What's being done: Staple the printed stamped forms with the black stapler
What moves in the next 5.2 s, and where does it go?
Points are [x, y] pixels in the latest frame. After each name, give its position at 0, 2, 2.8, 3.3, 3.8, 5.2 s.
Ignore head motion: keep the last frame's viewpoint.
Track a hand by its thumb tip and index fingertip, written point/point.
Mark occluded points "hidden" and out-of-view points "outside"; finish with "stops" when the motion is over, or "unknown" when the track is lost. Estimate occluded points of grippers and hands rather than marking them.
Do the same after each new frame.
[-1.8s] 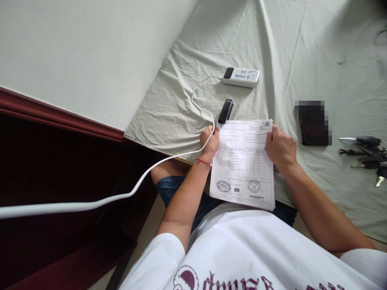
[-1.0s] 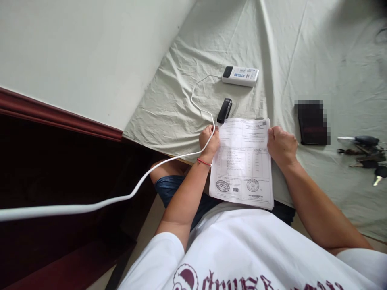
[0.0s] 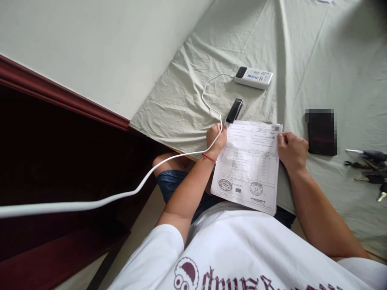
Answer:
stack of printed stamped forms: [248, 166] [289, 111] [309, 133] [254, 161] [252, 169] [261, 169]
left hand: [224, 126]/[224, 132] [235, 129]/[234, 115] unknown
right hand: [280, 136]/[276, 139] [294, 143]/[304, 135] [272, 147]/[271, 133] [281, 148]/[276, 155] [279, 151]/[272, 155] [277, 143]/[277, 150]

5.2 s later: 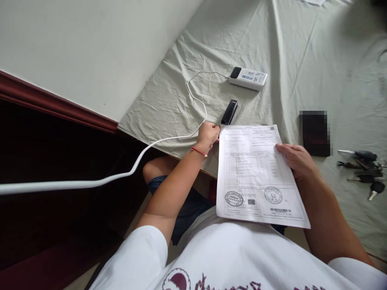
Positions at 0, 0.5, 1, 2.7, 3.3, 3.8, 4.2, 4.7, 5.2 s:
stack of printed stamped forms: [257, 172] [255, 170] [255, 170] [253, 143] [242, 147] [243, 146] [233, 151] [243, 149] [241, 154]
left hand: [221, 128]/[219, 132] [216, 116]/[219, 119] [236, 91]/[234, 92] unknown
right hand: [272, 145]/[273, 152] [275, 146]/[275, 152] [273, 145]/[273, 151] [285, 129]/[280, 136] [273, 131]/[264, 133] [263, 135]/[262, 133] [256, 140]/[256, 136] [268, 137]/[268, 135] [264, 138]/[266, 134]

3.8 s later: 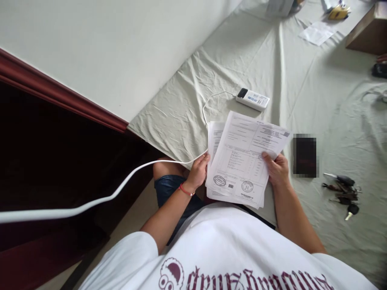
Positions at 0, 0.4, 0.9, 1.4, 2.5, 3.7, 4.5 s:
stack of printed stamped forms: [244, 160] [234, 163] [243, 162] [241, 166] [247, 165] [242, 152] [242, 150]
left hand: [213, 154]/[218, 154] [206, 156]/[205, 155] [211, 155]/[214, 152] [209, 154]/[209, 159] [213, 155]/[214, 156] [204, 157]/[206, 154] [217, 155]/[208, 161]

